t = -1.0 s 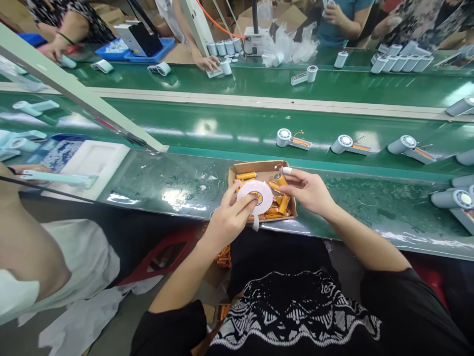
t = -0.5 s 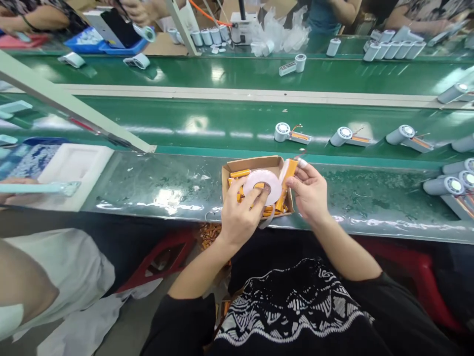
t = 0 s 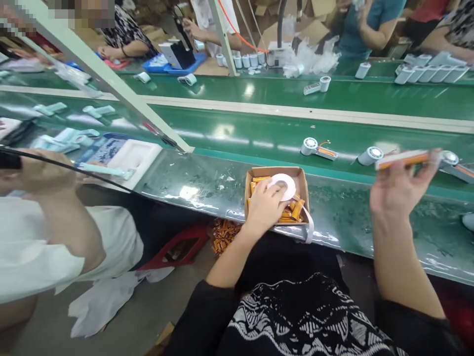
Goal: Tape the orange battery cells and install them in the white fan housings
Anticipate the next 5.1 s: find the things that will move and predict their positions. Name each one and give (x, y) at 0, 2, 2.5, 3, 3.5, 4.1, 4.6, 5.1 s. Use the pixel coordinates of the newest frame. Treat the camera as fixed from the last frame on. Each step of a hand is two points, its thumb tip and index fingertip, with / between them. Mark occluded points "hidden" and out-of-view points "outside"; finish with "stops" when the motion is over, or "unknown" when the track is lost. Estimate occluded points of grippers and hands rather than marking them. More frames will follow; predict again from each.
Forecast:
orange battery cell: (406, 160) hidden (392, 196) (349, 175) (321, 163) (326, 163) stops
left hand: (291, 205)/(291, 193) (237, 172)/(240, 171) (234, 175)/(236, 179) (251, 140)/(252, 144) (261, 147)/(264, 151) (256, 140)/(258, 147) (265, 148)/(263, 151) (266, 151)/(263, 153)

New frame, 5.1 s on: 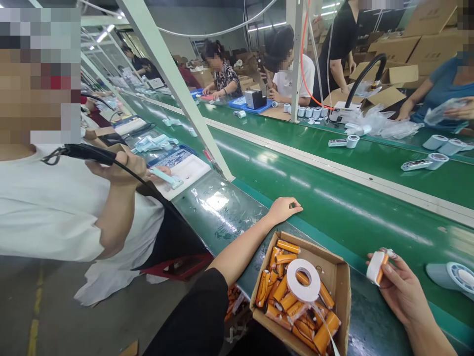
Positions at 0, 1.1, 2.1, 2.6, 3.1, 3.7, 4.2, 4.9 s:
white fan housing: hidden hidden hidden hidden (245, 149) (245, 149) (245, 149) (257, 149)
left hand: (301, 209)/(297, 210) (302, 210)/(297, 212) (301, 211)/(293, 213) (301, 211)/(293, 213) (300, 210)/(291, 212) (300, 210)/(293, 212) (300, 209)/(290, 211) (257, 157)/(254, 154)
right hand: (381, 260)/(378, 252) (380, 259)/(377, 252) (380, 260)/(377, 252) (380, 260)/(378, 252) (381, 260)/(378, 251) (380, 259)/(377, 252) (380, 259)/(377, 252) (384, 269)/(381, 263)

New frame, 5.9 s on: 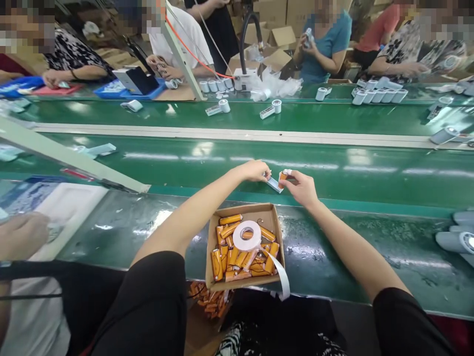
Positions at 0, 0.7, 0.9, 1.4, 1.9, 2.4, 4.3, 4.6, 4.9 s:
white tape roll: (247, 235) (247, 235) (247, 235) (234, 241) (211, 249) (235, 251) (247, 237) stops
orange battery cell: (285, 177) (317, 183) (327, 185) (352, 190) stops
orange battery cell: hidden hidden hidden hidden hidden (231, 330) hidden (328, 203) (345, 217)
white fan housing: (271, 182) (273, 169) (286, 171) (343, 181) stops
white fan housing: (96, 150) (96, 150) (96, 150) (96, 150) (96, 150) (96, 150) (126, 143) (218, 143) (254, 158)
left hand: (264, 180)/(264, 181) (272, 170)/(273, 165) (258, 219)/(258, 211) (233, 261)/(236, 251) (207, 271)/(222, 260) (222, 268)/(240, 261) (144, 149)/(142, 147) (219, 150)/(221, 148) (257, 164)/(259, 160)
right hand: (278, 181)/(281, 176) (273, 184)/(275, 183) (288, 182)/(289, 181) (251, 303)/(257, 301) (261, 228)/(261, 227) (251, 267)/(257, 257) unknown

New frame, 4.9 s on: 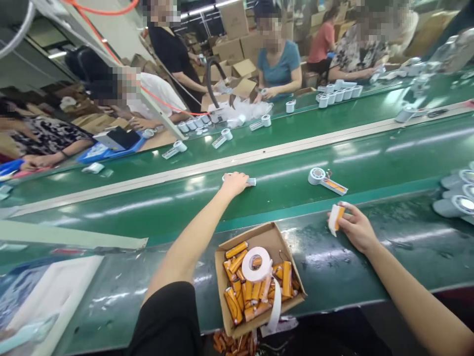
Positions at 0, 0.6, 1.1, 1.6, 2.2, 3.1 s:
orange battery cell: (338, 218) (341, 232) (279, 181) (287, 186) (297, 191) (297, 191)
white fan housing: (243, 181) (266, 193) (272, 192) (269, 187) (285, 189) (285, 189)
left hand: (249, 184)/(249, 180) (254, 192)/(259, 193) (264, 195)/(266, 194) (269, 179)/(268, 181) (217, 194)/(221, 197) (213, 207)/(216, 221)
right hand: (336, 219)/(336, 204) (320, 225)/(318, 209) (275, 186)/(275, 182) (274, 194)/(272, 189) (328, 202)/(331, 211) (326, 206)/(330, 210)

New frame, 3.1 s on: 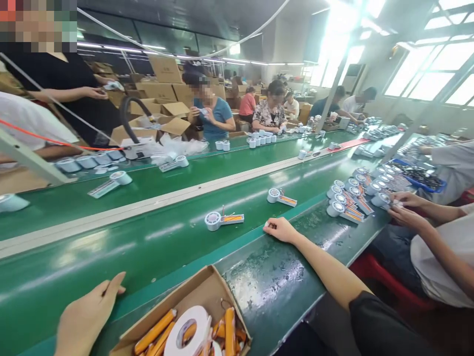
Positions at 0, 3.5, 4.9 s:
white tape roll: (187, 334) (187, 334) outside
left hand: (112, 276)/(117, 298) (108, 272)/(98, 304) outside
right hand: (262, 229)/(266, 232) (261, 230)/(267, 234) (224, 325)/(221, 332)

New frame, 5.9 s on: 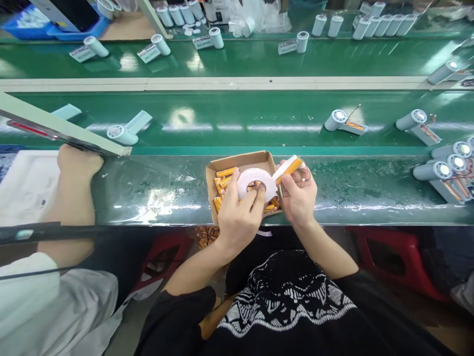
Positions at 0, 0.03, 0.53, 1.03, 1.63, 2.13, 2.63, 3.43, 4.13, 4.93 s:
white tape roll: (256, 185) (258, 185) (235, 176) (235, 176) (235, 176) (235, 176) (231, 180) (230, 209) (229, 200) (233, 202)
orange battery cell: (290, 170) (291, 172) (339, 152) (303, 134) (266, 116) (271, 121) (279, 130) stops
white fan housing: (127, 130) (127, 130) (127, 130) (194, 127) (258, 125) (252, 116) (268, 126) stops
left hand: (260, 196)/(268, 185) (263, 197)/(269, 185) (206, 162)/(206, 155) unknown
right hand: (277, 174)/(281, 163) (279, 172)/(282, 161) (337, 149)/(359, 134) unknown

